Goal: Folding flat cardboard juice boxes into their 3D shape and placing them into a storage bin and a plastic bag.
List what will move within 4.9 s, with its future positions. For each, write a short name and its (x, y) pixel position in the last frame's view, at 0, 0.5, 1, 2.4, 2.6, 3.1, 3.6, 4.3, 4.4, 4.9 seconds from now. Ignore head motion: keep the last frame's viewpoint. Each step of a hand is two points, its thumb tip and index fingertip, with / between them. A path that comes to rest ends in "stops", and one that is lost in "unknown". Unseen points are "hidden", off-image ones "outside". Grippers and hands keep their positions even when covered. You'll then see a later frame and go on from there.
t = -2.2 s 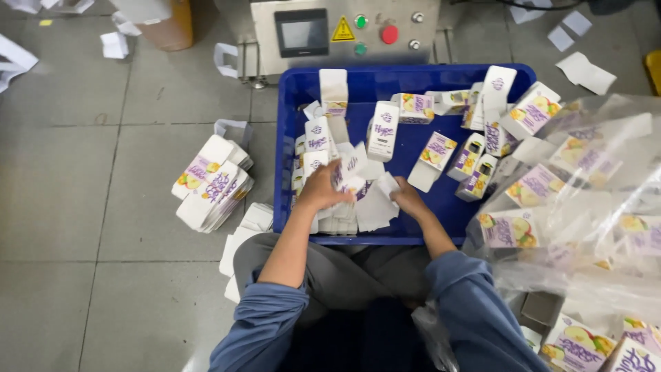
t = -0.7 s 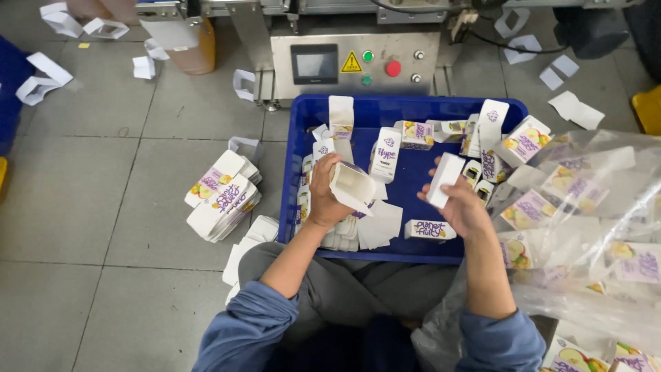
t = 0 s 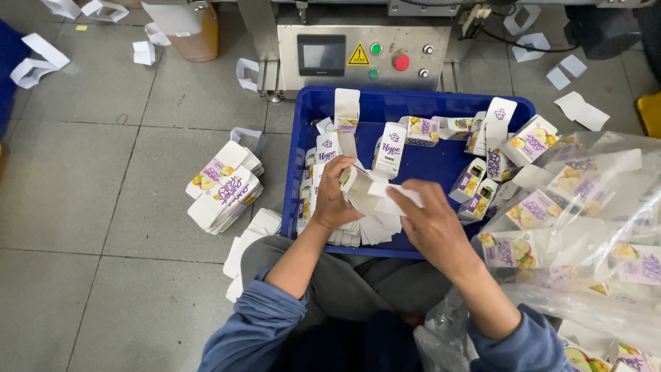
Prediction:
white and purple fruit carton: (358, 190) (377, 193) (367, 187) (435, 147) stops
white and purple fruit carton: (479, 199) (479, 199) (479, 199) (479, 199) (479, 199) (486, 180) (356, 172) (344, 153) (344, 155) (361, 195)
white cardboard insert: hidden hidden hidden hidden hidden hidden hidden (388, 202) (390, 196) (392, 186)
left hand: (378, 200)/(353, 165) (367, 224)/(379, 176) (353, 224)/(386, 182) (350, 177)/(342, 151) (351, 177)/(343, 151) (351, 178)/(346, 155) (360, 192)/(354, 165) (365, 181)/(341, 159) (366, 181)/(341, 158) (362, 205)/(363, 188)
right hand: (405, 212)/(387, 190) (395, 217)/(379, 196) (374, 213)/(365, 205) (414, 178)/(411, 168) (418, 178)/(418, 170) (474, 194)/(495, 188) (382, 177)/(367, 172) (392, 214)/(398, 191) (389, 206)/(399, 183) (391, 195)/(387, 182)

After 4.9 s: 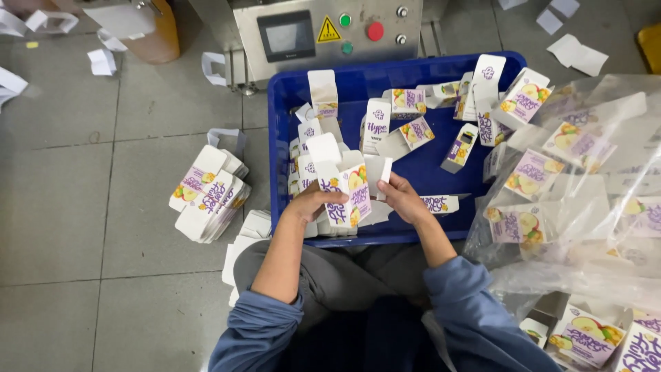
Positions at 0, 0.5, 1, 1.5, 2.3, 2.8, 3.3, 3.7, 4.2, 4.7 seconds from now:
white and purple fruit carton: (344, 191) (346, 195) (341, 176) (333, 178) (339, 182) (335, 166) (416, 154) (419, 166) stops
white and purple fruit carton: (461, 148) (461, 148) (461, 148) (461, 148) (461, 148) (461, 148) (461, 148) (463, 141) (471, 146) (322, 147)
white cardboard insert: (379, 173) (378, 169) (413, 155) (368, 179) hidden hidden hidden hidden hidden hidden
left hand: (348, 200)/(348, 180) (339, 209)/(347, 182) (362, 193)/(327, 142) (349, 198)/(336, 152) (360, 207)/(332, 154) (350, 192)/(317, 145) (361, 200)/(347, 157) (359, 199)/(349, 161) (362, 193)/(350, 157) (348, 169)/(320, 145)
right hand: (378, 183)/(374, 169) (370, 181)/(367, 170) (413, 163)/(421, 142) (377, 181)/(369, 169) (351, 191)/(353, 199) (345, 191)/(338, 176) (412, 175)/(418, 174) (454, 149)/(460, 142) (464, 154)/(492, 144) (369, 184)/(367, 161)

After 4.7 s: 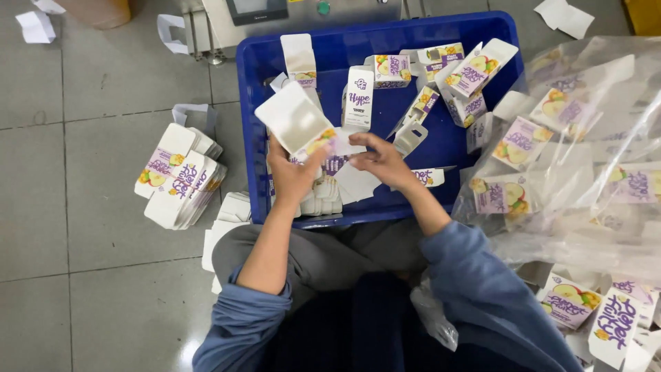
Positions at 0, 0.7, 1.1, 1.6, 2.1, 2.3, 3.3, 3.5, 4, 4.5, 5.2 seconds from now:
white and purple fruit carton: (305, 129) (289, 126) (285, 129) (282, 127) (273, 125) (276, 125) (281, 127) (282, 129) (300, 147) (326, 153) (326, 150)
white cardboard insert: (356, 182) (349, 183) (355, 168) (344, 144) (340, 146) (343, 168) (345, 176) (346, 175) (359, 145) hidden hidden
left hand: (333, 153)/(302, 127) (322, 148)/(284, 126) (320, 147)/(281, 127) (321, 148)/(281, 128) (318, 146)/(278, 128) (319, 145)/(278, 127) (321, 149)/(282, 131) (321, 149)/(283, 131) (325, 150)/(296, 131) (330, 164)/(325, 140) (325, 152)/(314, 138)
right hand: (356, 166)/(353, 142) (358, 191)/(349, 161) (363, 158)/(364, 151) (354, 160)/(359, 153) (351, 151)/(356, 146) (356, 165)/(356, 157) (350, 183)/(351, 169) (354, 175)/(353, 167) (364, 158)/(367, 139) (342, 167)/(327, 155) (328, 156)/(325, 164)

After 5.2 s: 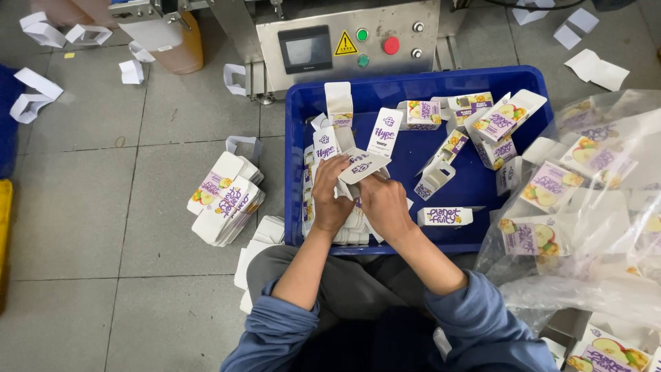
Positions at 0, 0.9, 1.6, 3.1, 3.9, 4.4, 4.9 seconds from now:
white and purple fruit carton: (360, 170) (377, 172) (469, 163) (472, 187) stops
white and purple fruit carton: (503, 118) (503, 118) (503, 118) (364, 154) (331, 152) stops
left hand: (357, 176)/(349, 163) (372, 191)/(360, 159) (380, 191)/(369, 165) (363, 181)/(333, 151) (351, 171)/(324, 153) (353, 174)/(326, 153) (356, 175)/(332, 154)
right hand: (360, 180)/(358, 187) (360, 196)/(368, 170) (468, 175)/(469, 166) (382, 175)/(379, 142) (386, 207)/(390, 198) (391, 191)/(389, 191) (380, 221)/(385, 200)

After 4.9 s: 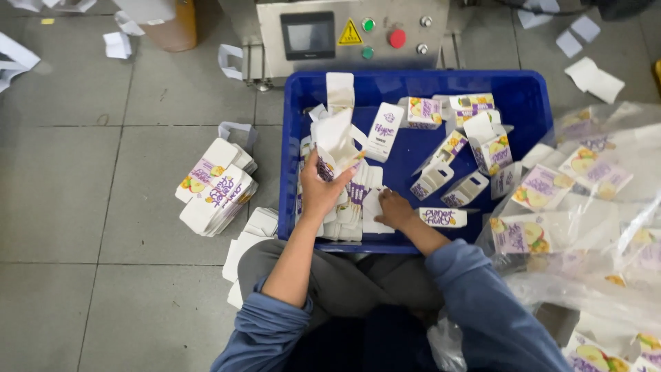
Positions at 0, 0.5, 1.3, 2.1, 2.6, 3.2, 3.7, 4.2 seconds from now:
white and purple fruit carton: (337, 148) (328, 168) (343, 166) (369, 163) (376, 167) (423, 132) (430, 147) (430, 147)
white and purple fruit carton: (492, 148) (492, 148) (492, 148) (492, 148) (492, 148) (492, 148) (480, 124) (526, 87)
white cardboard insert: (376, 208) (376, 206) (381, 167) hidden hidden hidden hidden hidden
left hand: (357, 171)/(333, 149) (350, 169)/(316, 159) (361, 180)/(346, 149) (365, 168)/(356, 148) (374, 168)/(358, 152) (367, 197)/(346, 148) (366, 195)/(357, 162) (374, 188)/(367, 160)
right hand: (376, 218)/(382, 197) (384, 209)/(383, 195) (394, 177)/(384, 165) (371, 179)/(362, 174) (364, 180)/(369, 187) (404, 152)/(405, 140) (483, 137)/(481, 128) (502, 119)/(515, 123)

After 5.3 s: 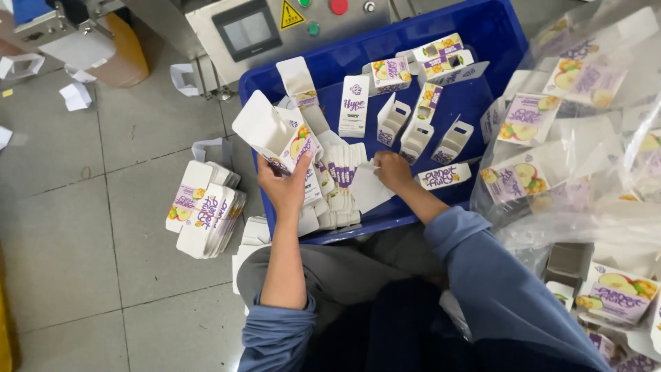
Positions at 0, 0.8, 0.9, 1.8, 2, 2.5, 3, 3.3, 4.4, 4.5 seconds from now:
white and purple fruit carton: (286, 139) (286, 136) (286, 136) (315, 154) (314, 155) (314, 153) (309, 150) (329, 147) (450, 83) (450, 83)
white cardboard insert: (369, 183) (370, 173) (369, 170) (340, 150) (318, 146) hidden hidden hidden hidden hidden
left hand: (314, 155)/(281, 145) (317, 154)/(284, 143) (317, 155)/(284, 143) (329, 168)/(308, 144) (325, 170)/(309, 146) (320, 160)/(302, 148) (318, 161)/(287, 139) (341, 172)/(299, 134) (338, 165)/(321, 142) (339, 165)/(322, 143)
right hand: (378, 171)/(379, 169) (381, 185)/(374, 173) (380, 177)/(374, 171) (356, 161)/(337, 150) (334, 161)/(314, 158) (318, 161)/(315, 170) (307, 167)/(302, 161) (337, 152)/(336, 144) (496, 85)/(505, 76) (505, 85)/(507, 83)

